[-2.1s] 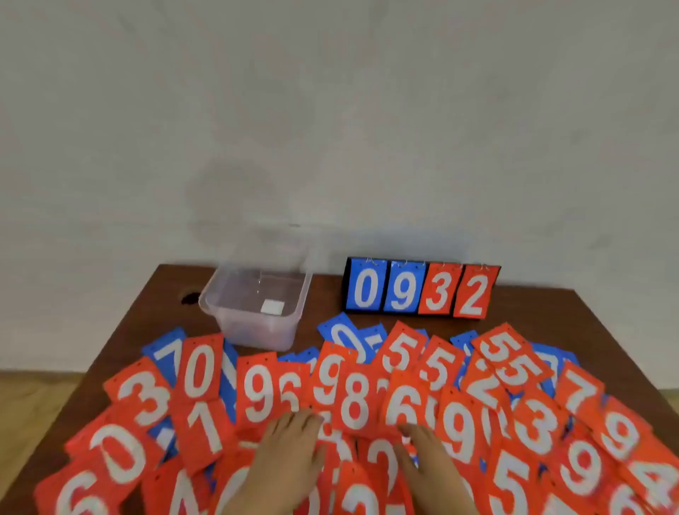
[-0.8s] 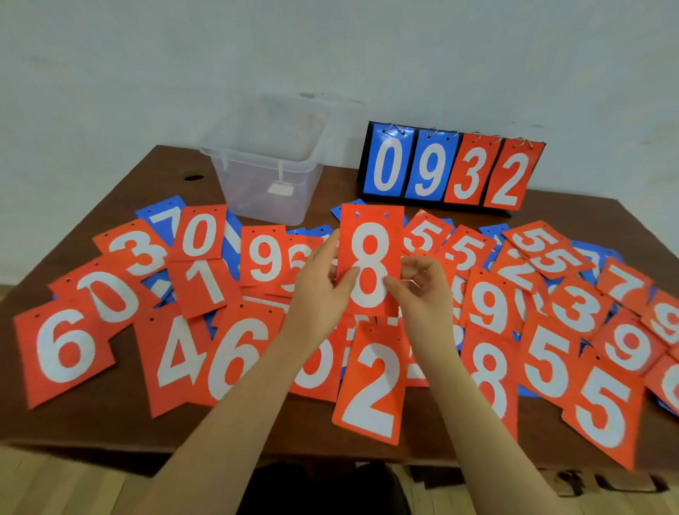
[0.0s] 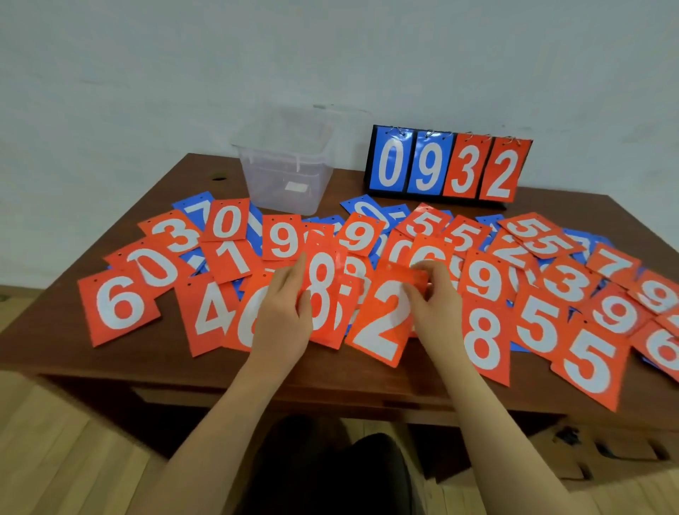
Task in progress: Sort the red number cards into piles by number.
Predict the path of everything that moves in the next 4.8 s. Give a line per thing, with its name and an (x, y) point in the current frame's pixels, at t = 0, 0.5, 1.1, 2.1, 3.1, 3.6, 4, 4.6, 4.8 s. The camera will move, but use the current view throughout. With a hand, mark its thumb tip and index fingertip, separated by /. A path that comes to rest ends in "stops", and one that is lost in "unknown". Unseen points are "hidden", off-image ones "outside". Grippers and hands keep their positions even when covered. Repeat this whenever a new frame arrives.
red 2 card: (386, 313) (358, 301) (353, 305) hidden hidden hidden hidden hidden hidden
red 2 card: hidden hidden (409, 308) (396, 312) (376, 295) hidden hidden hidden hidden
red 8 card: (484, 338) (484, 338) (484, 338) (468, 328) (447, 292) (450, 301) (437, 302) (441, 300) (446, 293)
red 5 card: (538, 324) (538, 324) (538, 324) (538, 324) (538, 324) (541, 308) (469, 325) (487, 304) (512, 278)
left hand: (310, 288)/(301, 251) (338, 278)/(323, 240) (338, 283)/(321, 248) (388, 298)/(368, 262) (372, 287)/(357, 254) (429, 288)/(410, 254) (416, 294)/(399, 261) (420, 291)/(402, 258) (425, 281)/(406, 248)
right hand: (407, 279)/(416, 261) (373, 259)/(382, 243) (404, 300)/(432, 291) (460, 326)/(466, 305) (464, 278)/(488, 264) (507, 306)/(524, 295) (478, 313)/(479, 296) (507, 305)/(522, 289) (537, 279)/(559, 262)

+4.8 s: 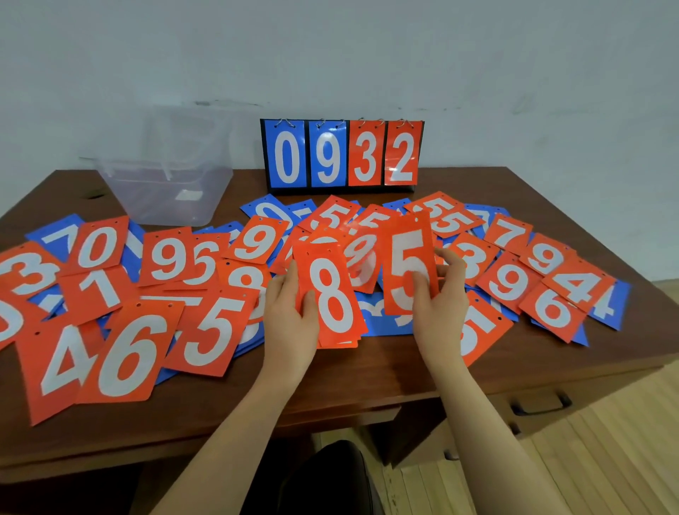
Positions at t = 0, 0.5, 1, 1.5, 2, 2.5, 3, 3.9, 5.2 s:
red 5 card: (408, 263) (372, 293) (347, 315) (342, 315) (340, 309) (333, 287) (322, 263) hidden hidden
red 5 card: (477, 327) (477, 327) (411, 325) (404, 323) (400, 312) (407, 266) (367, 249) (288, 251) hidden
red 9 card: (361, 258) (361, 258) (361, 258) (361, 258) (361, 258) (361, 258) (355, 258) (349, 257) (286, 265)
red 5 card: (371, 221) (371, 221) (371, 221) (371, 221) (371, 221) (371, 221) (371, 221) (371, 221) (370, 251)
left hand: (309, 284)/(286, 252) (351, 286)/(327, 249) (328, 306)/(304, 270) (323, 304)/(301, 269) (322, 299)/(300, 264) (310, 279)/(288, 246) (305, 255)/(284, 223) (273, 248)/(253, 221) (278, 259)/(256, 227)
right hand: (419, 265)/(437, 244) (407, 286)/(421, 268) (402, 321)/(414, 296) (395, 325)/(429, 308) (391, 321)/(424, 297) (416, 262)/(440, 240) (381, 245)/(401, 229) (367, 244)/(380, 221) (356, 266)/(389, 249)

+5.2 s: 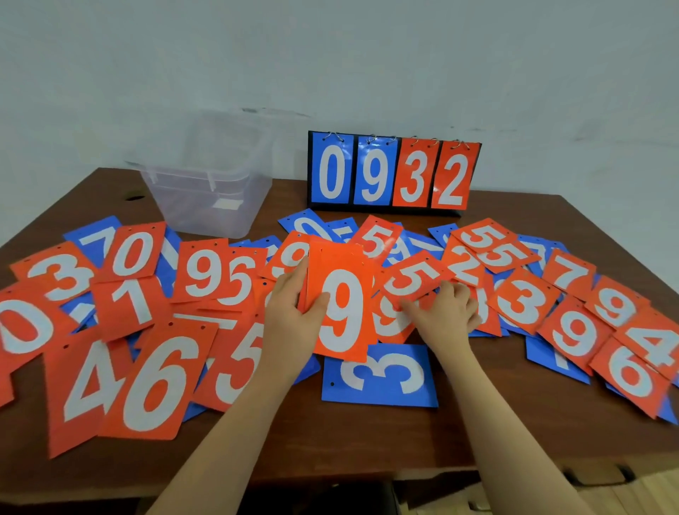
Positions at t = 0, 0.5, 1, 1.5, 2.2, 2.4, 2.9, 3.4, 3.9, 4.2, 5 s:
red 9 card: (342, 306) (340, 302) (354, 296) hidden hidden hidden hidden hidden hidden hidden hidden
red 9 card: (390, 316) (403, 319) (409, 298) (344, 303) (338, 289) (329, 287) hidden hidden hidden hidden hidden
red 5 card: (412, 278) (397, 252) (401, 269) (406, 286) (404, 280) (401, 265) (320, 296) (294, 295) (279, 294) hidden hidden
red 6 card: hidden hidden hidden hidden hidden hidden hidden (346, 297) (342, 295) (301, 323) (270, 309)
left hand: (324, 289)/(302, 252) (322, 289)/(304, 254) (340, 282)/(325, 244) (322, 287)/(298, 253) (318, 276)/(301, 245) (309, 274)/(288, 243) (293, 290)/(267, 257) (270, 287)/(244, 256) (256, 291)/(236, 257) (270, 305)/(243, 262) (246, 293)/(221, 264)
right hand: (401, 298)/(438, 282) (429, 280)/(438, 263) (453, 252)/(465, 235) (403, 278)/(413, 267) (423, 268)/(436, 253) (425, 258)/(440, 242) (349, 277)/(358, 259) (355, 290)/(381, 269) (377, 260)/(395, 240) (324, 280)/(335, 260) (315, 303)/(343, 273)

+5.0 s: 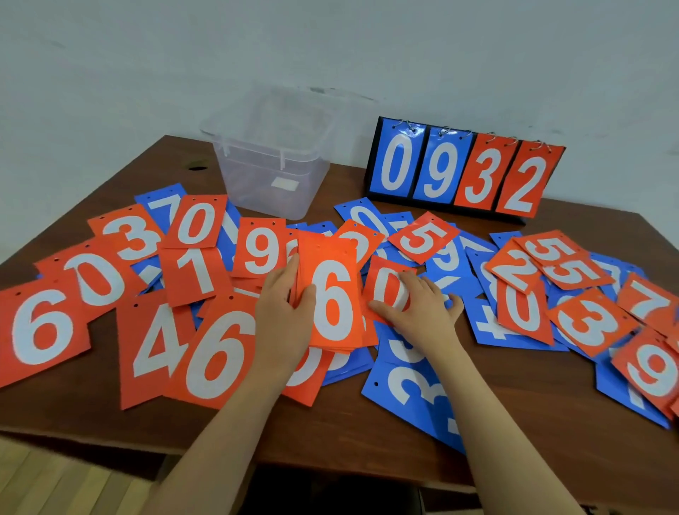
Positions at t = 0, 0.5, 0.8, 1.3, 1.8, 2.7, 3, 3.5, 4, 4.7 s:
red 0 card: (388, 289) (369, 280) (330, 289) (303, 259) (294, 259) hidden hidden hidden hidden hidden
red 9 card: (358, 243) (358, 243) (358, 243) (349, 249) (347, 253) (309, 299) (268, 323) (233, 332) (233, 326) hidden
red 5 card: (306, 372) (306, 372) (306, 372) (306, 372) (306, 372) (306, 372) (305, 361) (302, 342) (280, 344) (248, 324)
left hand: (309, 278)/(287, 245) (303, 270)/(284, 233) (300, 269)/(278, 238) (280, 248)/(260, 219) (272, 249)/(253, 219) (275, 276)/(250, 240) (236, 296)/(208, 260) (204, 307)/(178, 268) (225, 304)/(201, 267) (226, 298)/(195, 262)
right hand: (372, 296)/(400, 269) (345, 309)/(377, 248) (310, 319)/(334, 253) (353, 248)/(384, 234) (352, 252)/(384, 234) (337, 263)/(355, 234) (334, 306)/(353, 284) (346, 304)/(352, 293) (330, 278)/(344, 262) (327, 307)/(367, 288)

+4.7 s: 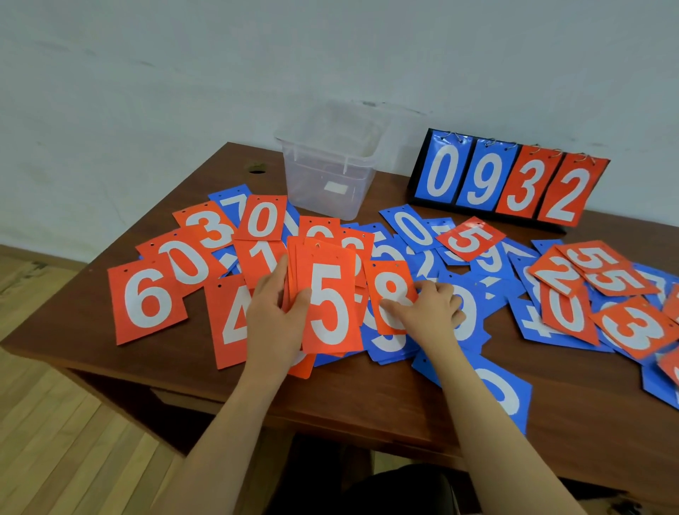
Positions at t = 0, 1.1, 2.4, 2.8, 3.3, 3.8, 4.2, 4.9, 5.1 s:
red 8 card: (390, 296) (287, 287) hidden hidden hidden hidden hidden hidden hidden
red 1 card: hidden (341, 305) (321, 278) (305, 250) (301, 248) hidden hidden hidden hidden
red 9 card: (319, 230) (319, 230) (319, 230) (354, 240) (369, 234) (340, 251) (350, 241) (335, 244) (335, 258)
red 6 card: (355, 253) (355, 253) (355, 253) (355, 253) (355, 253) (355, 253) (395, 245) (405, 218) (381, 239)
left hand: (306, 280)/(280, 249) (268, 276)/(244, 250) (303, 270)/(269, 243) (287, 242)/(260, 219) (286, 243)/(260, 217) (324, 244)/(299, 214) (336, 231)/(314, 208) (321, 232)/(295, 207) (324, 246)/(297, 219)
right hand: (382, 297)/(417, 283) (351, 282)/(375, 270) (367, 275)/(375, 266) (361, 242)/(382, 227) (389, 234)/(389, 218) (365, 252)/(370, 236) (402, 242)/(416, 229) (429, 217)/(433, 203) (409, 238)/(411, 222)

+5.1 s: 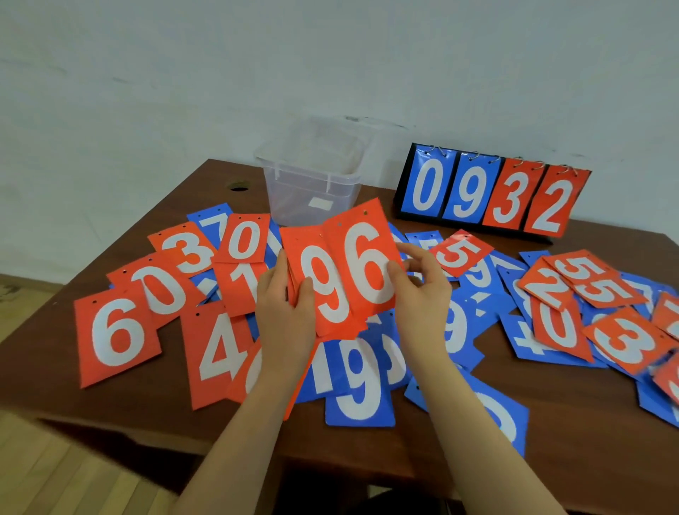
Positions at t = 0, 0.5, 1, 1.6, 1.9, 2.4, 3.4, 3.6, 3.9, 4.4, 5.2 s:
red 6 card: (367, 260) (265, 323) (224, 344) (242, 315) hidden hidden hidden hidden hidden hidden hidden
red 6 card: (253, 374) (253, 374) (277, 361) (272, 355) (262, 350) (187, 321) (206, 320) hidden hidden hidden hidden
red 1 card: (240, 286) hidden hidden hidden hidden (253, 285) (276, 259) (234, 290) (190, 332) (152, 344) hidden
red 4 card: (217, 351) (217, 351) (217, 351) (217, 351) (217, 351) (217, 351) (217, 351) (232, 363) (254, 381) (245, 343) (239, 336)
left hand: (306, 271)/(278, 243) (237, 309)/(204, 278) (200, 322)/(171, 292) (235, 318)/(214, 282) (251, 316)/(220, 282) (169, 305)/(136, 283) (196, 299)/(171, 273) (199, 304)/(179, 277) (161, 333)/(125, 306) (120, 342)/(75, 313) (211, 323)/(183, 289)
right hand: (396, 260)/(396, 243) (314, 311)/(324, 297) (303, 331)/(317, 312) (325, 285)/(332, 266) (316, 282)/(327, 260) (252, 292)/(284, 284) (293, 283)/(312, 259) (265, 312)/(279, 281) (247, 327)/(265, 308) (242, 342)/(271, 321) (263, 322)/(295, 283)

